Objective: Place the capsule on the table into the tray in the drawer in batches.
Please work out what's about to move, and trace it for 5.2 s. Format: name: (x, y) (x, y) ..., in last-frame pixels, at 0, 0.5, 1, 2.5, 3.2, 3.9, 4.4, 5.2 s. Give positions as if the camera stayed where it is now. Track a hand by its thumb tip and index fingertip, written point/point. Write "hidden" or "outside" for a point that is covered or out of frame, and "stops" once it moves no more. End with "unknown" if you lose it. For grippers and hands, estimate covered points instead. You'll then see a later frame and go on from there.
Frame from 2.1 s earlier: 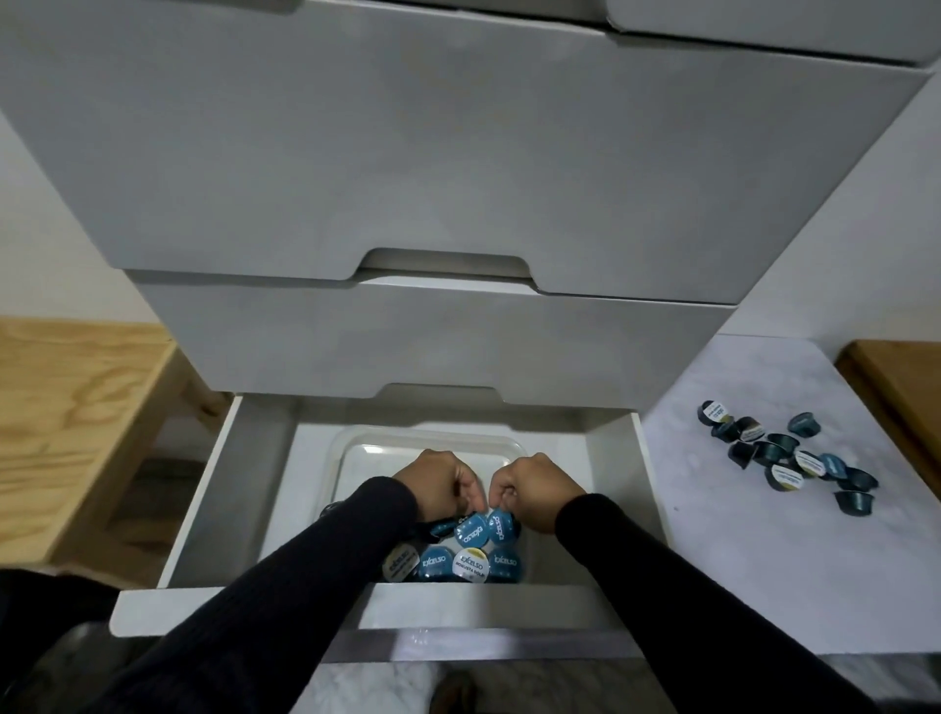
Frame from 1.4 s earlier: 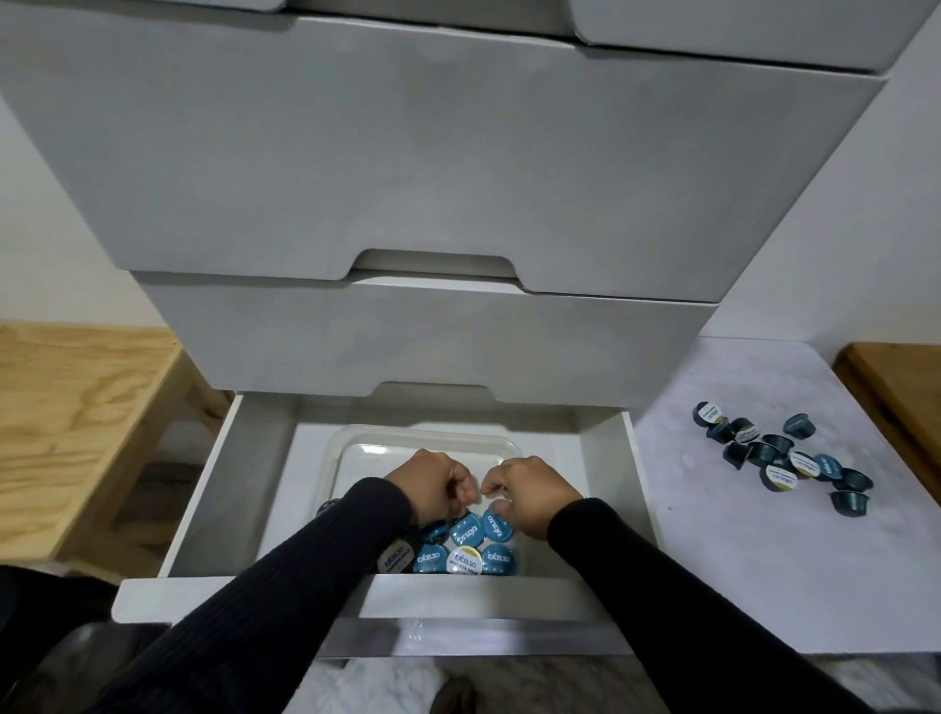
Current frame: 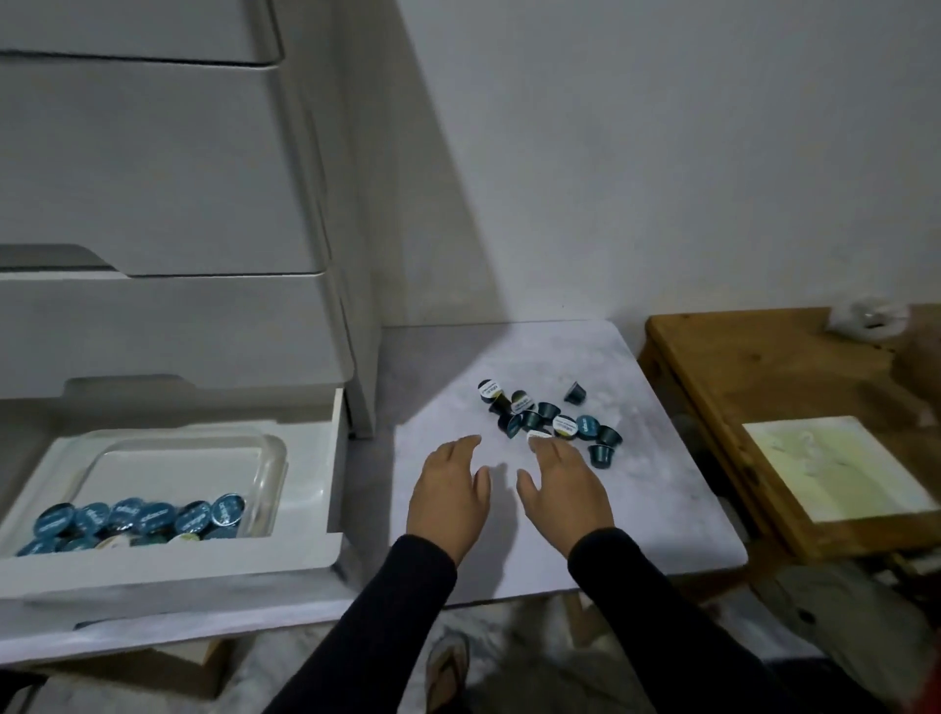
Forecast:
blue-lidded coffee capsule: (509, 424) (516, 424) (511, 427) (124, 454) (53, 480) (37, 484) (22, 485) outside
white-lidded coffee capsule: (538, 436) (539, 439) (531, 444) (230, 445) (128, 475) (111, 489) stops
left hand: (481, 464)/(476, 428) (519, 427)/(525, 409) (498, 424)/(513, 408) (125, 429)/(142, 440) (73, 457)/(87, 470) (70, 463)/(85, 472) (55, 457)/(80, 442) (281, 439)/(276, 401)
right hand: (523, 462)/(531, 428) (550, 436)/(548, 422) (540, 443)/(528, 434) (245, 418)/(215, 431) (142, 455)/(101, 461) (125, 472)/(93, 474) (93, 463)/(116, 436) (301, 431)/(325, 413)

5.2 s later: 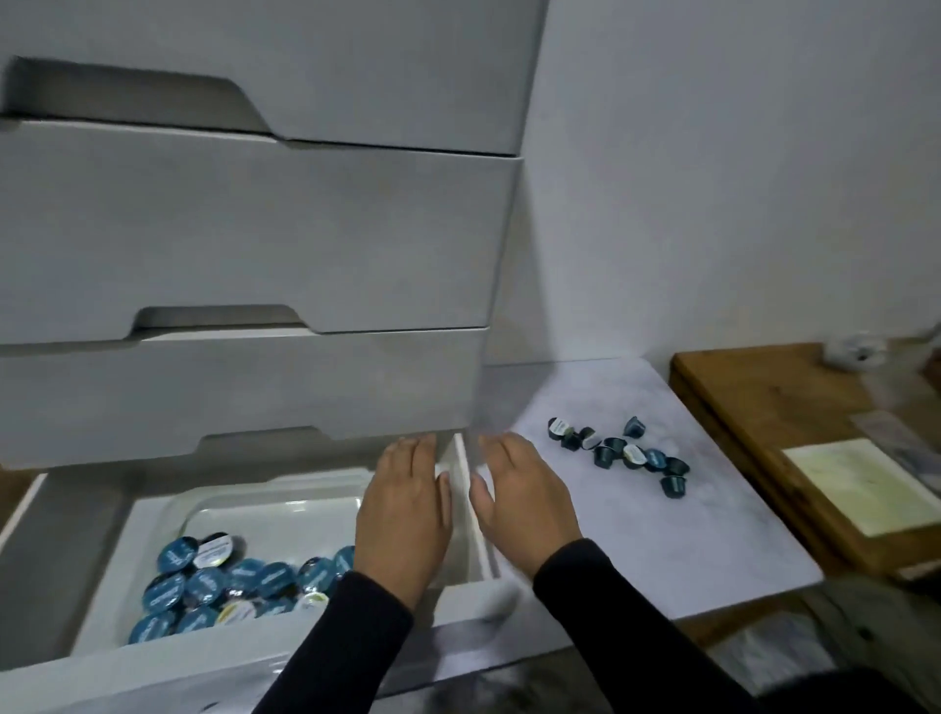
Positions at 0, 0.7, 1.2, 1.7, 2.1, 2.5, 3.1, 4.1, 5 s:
white-lidded coffee capsule: (673, 486) (673, 486) (679, 483) (671, 484) (670, 482) (669, 477) (623, 467) (259, 531) (250, 547)
blue-lidded coffee capsule: (676, 467) (676, 467) (676, 467) (677, 468) (683, 476) (692, 479) (656, 465) (305, 531) (285, 547)
left hand: (441, 487)/(431, 449) (685, 508)/(670, 485) (696, 478)/(684, 461) (676, 481)/(680, 471) (673, 483)/(672, 476) (660, 470)/(667, 464) (613, 448)/(634, 453) (244, 513)/(263, 516) (241, 532)/(260, 522)
right hand: (479, 477)/(481, 458) (717, 496)/(719, 477) (696, 463)/(693, 453) (683, 471)/(676, 463) (691, 477)/(684, 475) (712, 475)/(696, 468) (671, 451)/(655, 447) (314, 509)/(295, 515) (292, 524)/(279, 517)

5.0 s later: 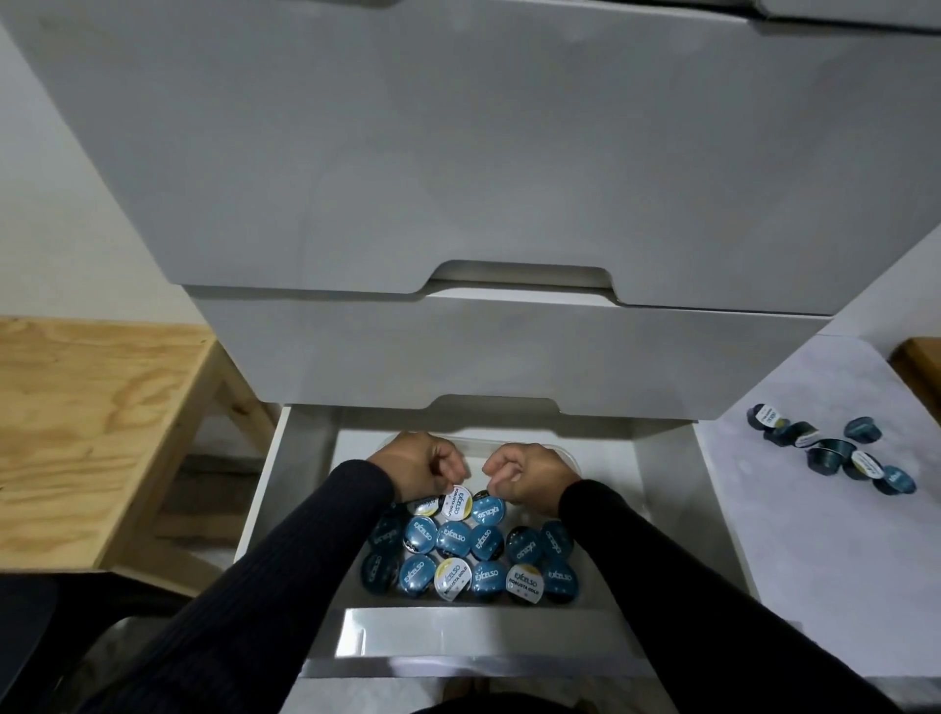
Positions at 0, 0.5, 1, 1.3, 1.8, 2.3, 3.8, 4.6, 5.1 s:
blue-lidded coffee capsule: (823, 461) (823, 461) (823, 461) (823, 461) (823, 461) (839, 458) (886, 471) (530, 488) (519, 501)
blue-lidded coffee capsule: (894, 480) (894, 480) (894, 480) (894, 480) (894, 480) (891, 477) (918, 474) (577, 492) (553, 502)
left hand: (448, 487)/(468, 481) (458, 483)/(447, 447) (562, 495)/(537, 451) (765, 506)/(743, 459) (896, 499)/(867, 463) (865, 462)/(852, 442) (876, 450)/(909, 452) (525, 468)/(538, 470) (505, 481)/(525, 488)
right hand: (496, 488)/(484, 478) (487, 489)/(490, 452) (617, 479)/(614, 428) (837, 512)/(806, 475) outside/(924, 511) (907, 477)/(893, 461) outside/(933, 456) (590, 468)/(573, 480) (575, 475)/(547, 492)

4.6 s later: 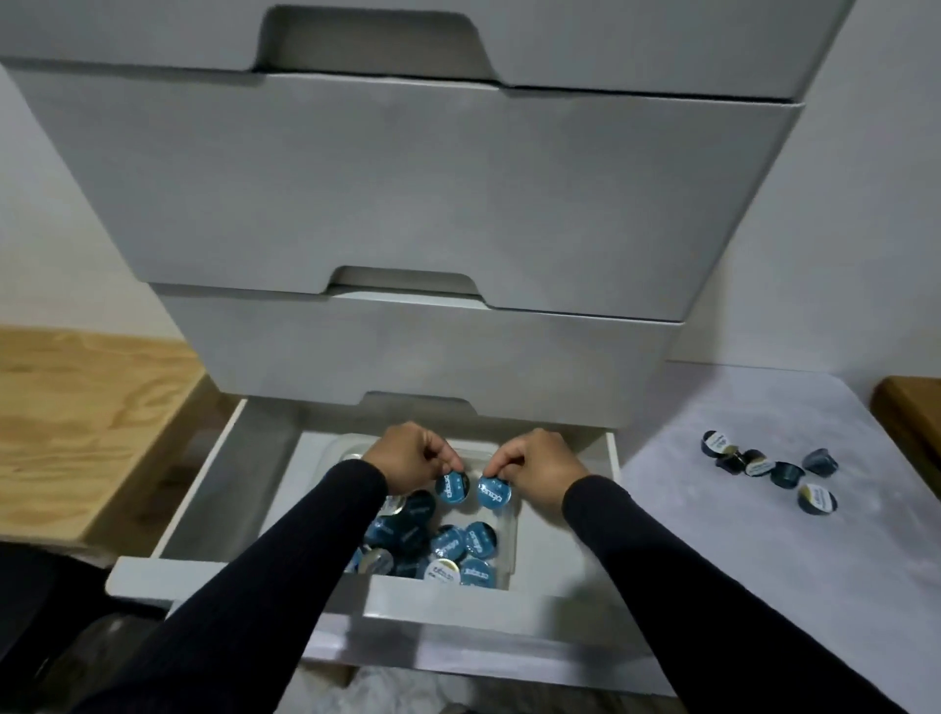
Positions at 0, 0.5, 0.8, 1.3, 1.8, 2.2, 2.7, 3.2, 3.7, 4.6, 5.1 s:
blue-lidded coffee capsule: (451, 486) (448, 503) stops
blue-lidded coffee capsule: (494, 492) (479, 505) (478, 513) stops
white-lidded coffee capsule: (787, 474) (787, 474) (787, 474) (787, 474) (787, 474) (787, 474) (787, 474) (797, 474) (794, 490) (818, 476) (718, 456)
white-lidded coffee capsule: (816, 499) (816, 499) (816, 499) (816, 499) (816, 499) (816, 499) (816, 499) (817, 496) (815, 504) (872, 496) (781, 474)
left hand: (446, 466)/(459, 469) (437, 483)/(454, 489) (440, 488)/(457, 494) (448, 486)/(455, 473) (503, 495)/(483, 454) (714, 542)/(693, 496) (813, 540)/(780, 498) (822, 482)/(820, 451) (816, 473)/(823, 483) (808, 460)/(838, 463) (704, 446)/(746, 447)
right hand: (506, 470)/(487, 478) (500, 479)/(472, 494) (497, 484)/(473, 493) (472, 491)/(473, 458) (547, 485)/(557, 451) (754, 544)/(753, 499) (865, 580)/(864, 547) (833, 493)/(830, 476) (836, 510)/(822, 492) (910, 497)/(885, 486) (817, 467)/(796, 461)

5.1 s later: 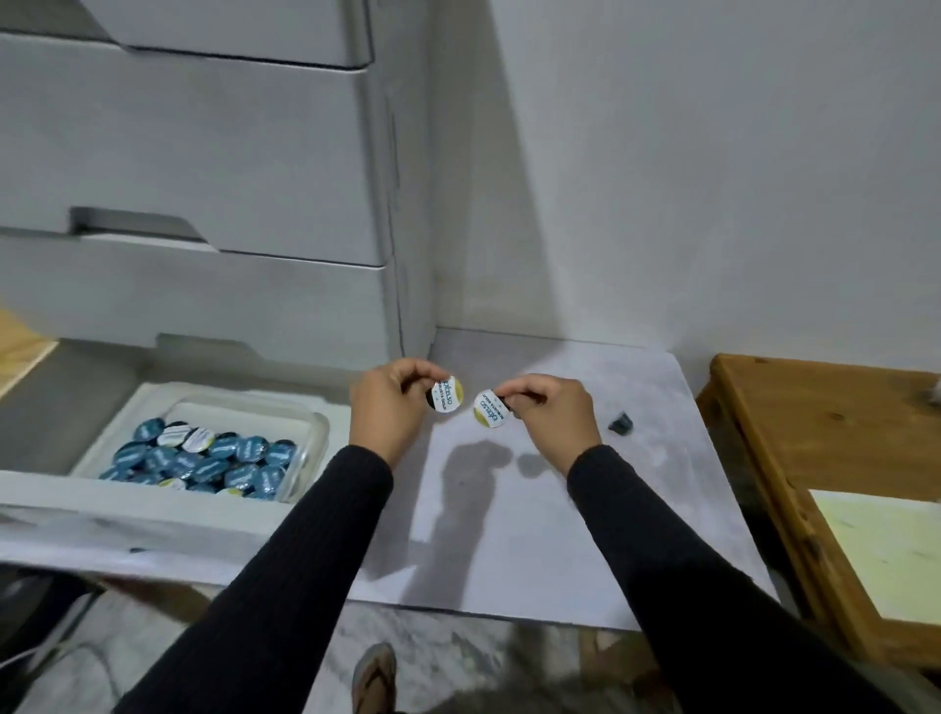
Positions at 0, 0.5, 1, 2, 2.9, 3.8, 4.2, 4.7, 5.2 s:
white-lidded coffee capsule: (444, 393) (208, 392) (142, 406) (187, 405) (162, 408) (162, 408) (162, 408) hidden hidden
white-lidded coffee capsule: (490, 408) (249, 396) (178, 409) (209, 413) (188, 409) (188, 409) (188, 409) hidden hidden
left hand: (420, 381)/(446, 379) (172, 383)/(190, 378) (101, 395)/(119, 393) (160, 397)/(167, 398) (120, 399)/(130, 390) (304, 415)/(293, 383) (500, 445)/(491, 409) (535, 433)/(530, 414) (548, 404)/(557, 400)
right hand: (517, 401)/(495, 394) (270, 385)/(240, 385) (193, 398)/(171, 393) (220, 411)/(211, 402) (168, 397)/(191, 377) (325, 420)/(353, 396) (533, 459)/(551, 427) (572, 448)/(579, 443) (567, 421)/(557, 411)

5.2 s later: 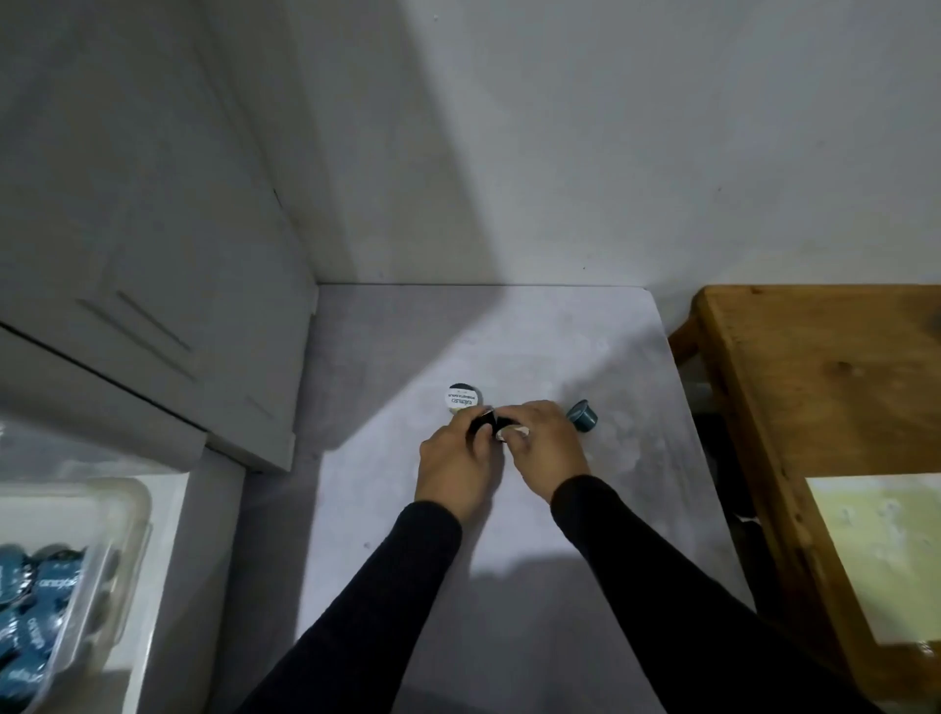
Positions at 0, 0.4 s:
right hand: (511, 434)/(498, 416) (520, 445)/(507, 440)

